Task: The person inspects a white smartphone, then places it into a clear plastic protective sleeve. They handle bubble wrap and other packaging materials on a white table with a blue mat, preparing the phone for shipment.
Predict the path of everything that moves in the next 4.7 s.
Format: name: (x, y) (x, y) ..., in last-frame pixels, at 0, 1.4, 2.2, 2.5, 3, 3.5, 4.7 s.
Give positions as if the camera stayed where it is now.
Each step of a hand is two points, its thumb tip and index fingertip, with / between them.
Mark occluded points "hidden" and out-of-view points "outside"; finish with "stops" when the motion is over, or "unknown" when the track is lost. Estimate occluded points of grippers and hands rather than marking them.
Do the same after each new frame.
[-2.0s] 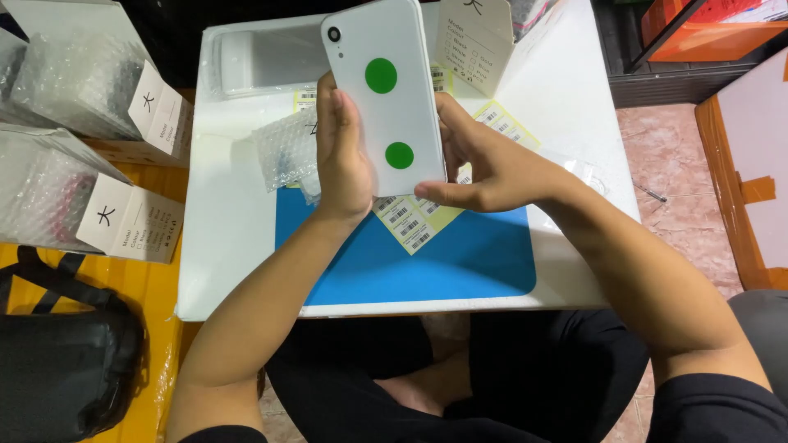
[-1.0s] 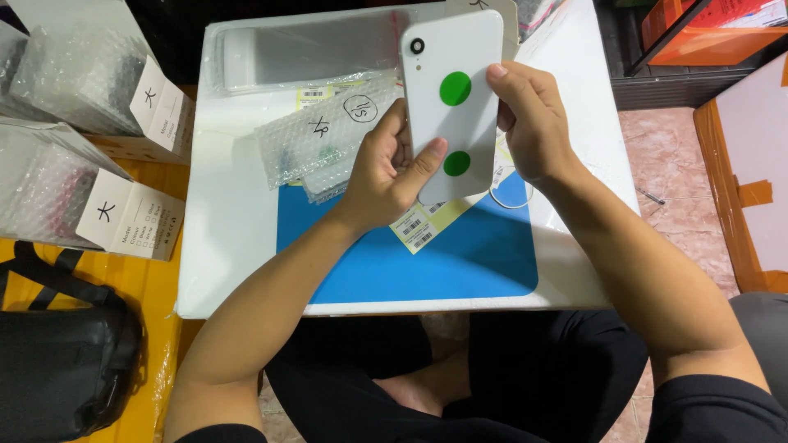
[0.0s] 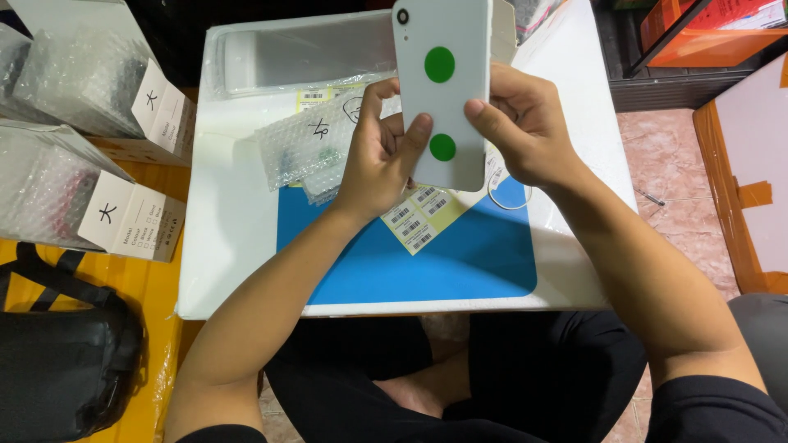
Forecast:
white smartphone housing with green stickers: (442, 89) (427, 92) (418, 97) (413, 101) (470, 140) (460, 202) (420, 129)
left hand: (426, 119)/(413, 96) (420, 111)/(447, 114) (407, 115)/(424, 78) (438, 141)/(420, 63) (486, 217)/(458, 95) (478, 187)/(464, 133) (407, 109)/(451, 104)
right hand: (471, 104)/(443, 90) (442, 169)/(430, 57) (427, 200)/(410, 86) (421, 208)/(428, 78) (500, 177)/(489, 94) (472, 175)/(449, 139) (431, 150)/(432, 79)

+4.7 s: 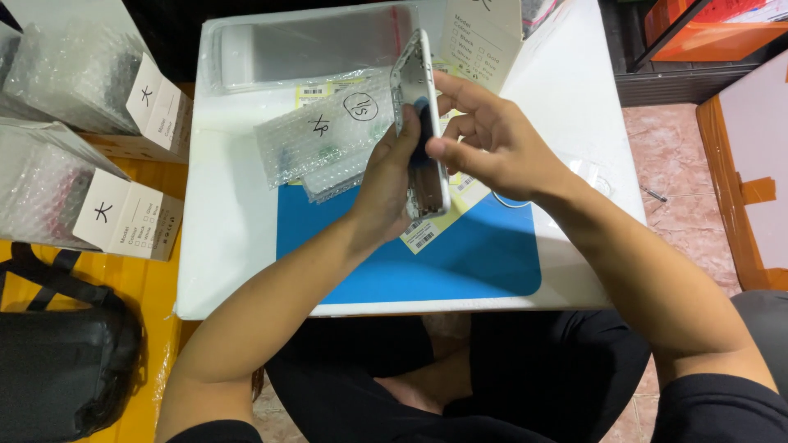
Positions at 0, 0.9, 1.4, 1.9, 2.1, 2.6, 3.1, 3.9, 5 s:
white smartphone housing with green stickers: (421, 126) (423, 148) (421, 143) (426, 120) (444, 140) (438, 130) (459, 146) (449, 149) (450, 136)
left hand: (408, 105)/(453, 99) (410, 125)/(471, 168) (405, 121)/(457, 129) (414, 105)/(452, 92) (438, 127)/(456, 105) (440, 129)/(446, 110) (442, 143)/(465, 116) (475, 194)/(454, 93) (455, 194)/(453, 94)
right hand: (433, 148)/(434, 74) (432, 197)/(415, 76) (433, 232)/(416, 76) (455, 218)/(437, 58) (468, 193)/(482, 50) (465, 164)/(453, 82) (475, 156)/(473, 91) (475, 200)/(471, 161) (459, 142)/(464, 90)

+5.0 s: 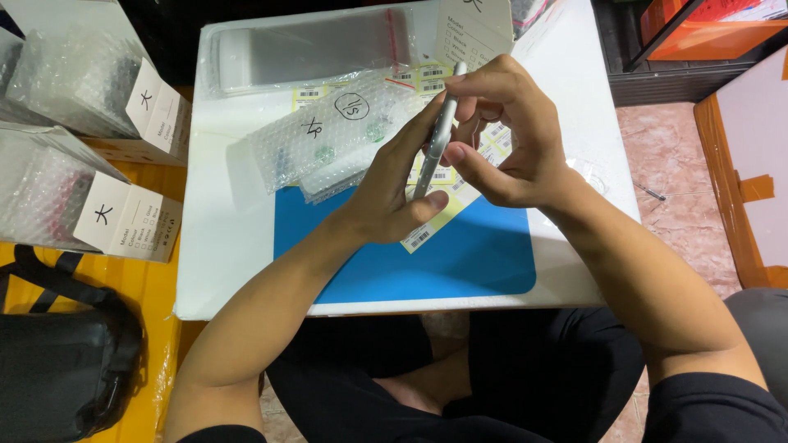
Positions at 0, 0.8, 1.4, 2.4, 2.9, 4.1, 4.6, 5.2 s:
white smartphone housing with green stickers: (438, 135) (434, 134) (418, 129) (428, 125) (462, 131) (484, 127) (424, 173) (436, 172)
bubble wrap pouch marked XR: (321, 127) (321, 127) (321, 127) (321, 127) (322, 134) (217, 149) (212, 168) (212, 168)
left hand: (446, 193)/(442, 94) (442, 191)/(461, 106) (432, 171)/(450, 155) (391, 115)/(403, 71) (403, 138)/(375, 81) (333, 81)/(333, 45) (337, 89)/(333, 68) (360, 92)/(347, 61)
right hand: (447, 141)/(449, 91) (439, 140)/(445, 86) (429, 129)/(432, 67) (473, 82)/(476, 13) (492, 79)/(477, 25) (516, 71)/(494, 23) (434, 120)/(412, 93) (435, 120)/(417, 97)

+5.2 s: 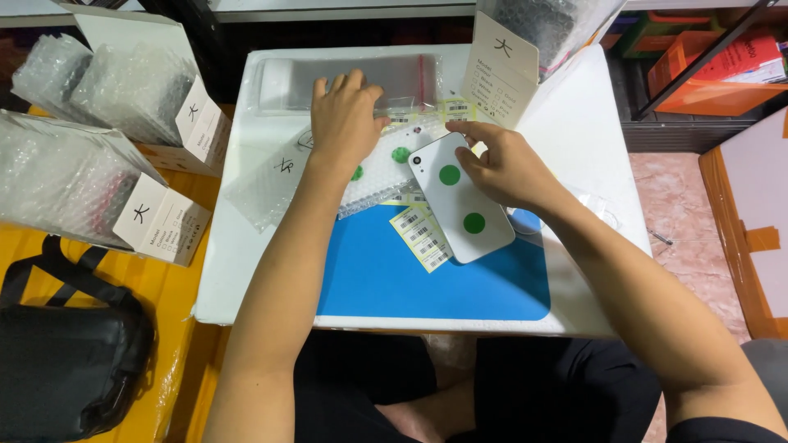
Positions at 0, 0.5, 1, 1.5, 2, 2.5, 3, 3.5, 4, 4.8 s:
pack of clear plastic sleeves: (347, 84) (349, 83) (348, 82) (348, 86) (354, 72) (373, 74) (395, 116) (399, 120) (391, 120) (402, 117)
left hand: (388, 121)/(379, 92) (352, 110)/(372, 118) (377, 112)/(377, 106) (367, 102)/(374, 109) (339, 83)/(351, 85) (345, 74)/(347, 82) (390, 105)/(388, 118) (415, 133)/(400, 110) (421, 123)/(431, 119) (423, 121)/(430, 110)
right hand: (461, 149)/(445, 128) (454, 161)/(451, 130) (451, 175)/(449, 138) (451, 177)/(449, 137) (453, 182)/(447, 142) (456, 146)/(472, 76) (458, 127)/(484, 126) (476, 121)/(479, 119) (467, 139)/(493, 137) (490, 108)/(502, 112)

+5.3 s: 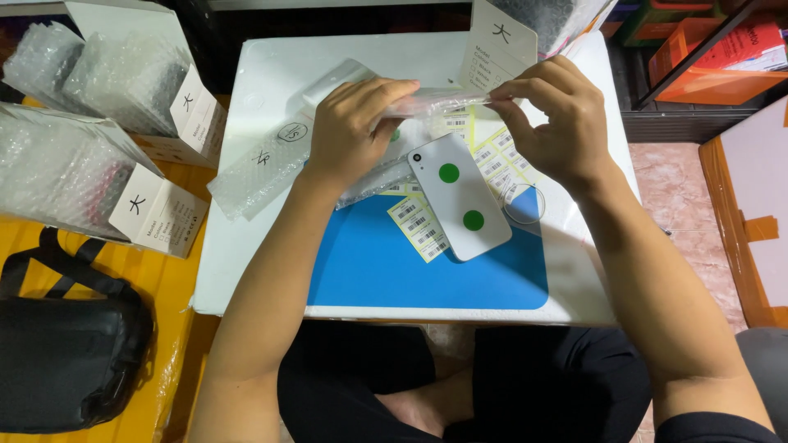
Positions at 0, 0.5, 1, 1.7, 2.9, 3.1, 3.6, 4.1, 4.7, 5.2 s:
pack of clear plastic sleeves: (398, 101) (401, 97) (427, 89) (437, 55) (395, 70) (394, 70) (399, 59) (396, 65) (389, 74) (381, 111)
left hand: (384, 110)/(415, 87) (380, 106)/(382, 95) (392, 71)/(348, 25) (290, 33)/(289, 13) (240, 32)/(258, 32) (237, 34)/(253, 35) (248, 37)/(251, 37) (245, 46)/(255, 47) (259, 54)/(246, 43) (294, 79)/(288, 76)
right hand: (493, 92)/(496, 98) (501, 101)/(498, 94) (486, 106)/(479, 100) (504, 84)/(499, 70) (527, 75)/(545, 108) (526, 71)/(508, 87) (527, 56)/(513, 72) (519, 72)/(513, 78) (509, 79)/(508, 84) (473, 104)/(470, 119)

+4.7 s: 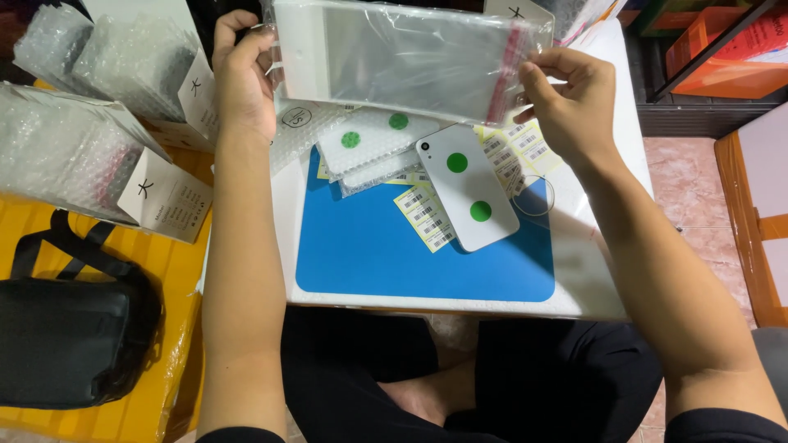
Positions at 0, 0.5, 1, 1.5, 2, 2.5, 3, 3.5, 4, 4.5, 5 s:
pack of clear plastic sleeves: (400, 59) (391, 98) (397, 97) (398, 102) (401, 103) (403, 107) (398, 104) (402, 98) (398, 111) stops
single clear plastic sleeve: hidden hidden hidden hidden hidden hidden hidden (247, 64) (301, 86) (380, 117) (383, 73)
left hand: (269, 37)/(256, 26) (304, 64)/(297, 61) (277, 76)/(306, 66) (300, 93)/(310, 87) (305, 88)/(304, 87) (311, 98)/(310, 101) (281, 83)/(291, 86) (185, 46)/(174, 34) (23, 96)/(52, 102) (249, 17)/(238, 27) (298, 38)/(294, 54)
right hand: (522, 66)/(521, 72) (485, 92)/(481, 108) (493, 87)/(491, 96) (498, 85)/(493, 93) (501, 83)/(498, 95) (504, 82)/(501, 97) (504, 83)/(498, 96) (503, 85)/(500, 96) (505, 92)/(503, 89) (563, 60)/(466, 85) (505, 111)/(461, 77)

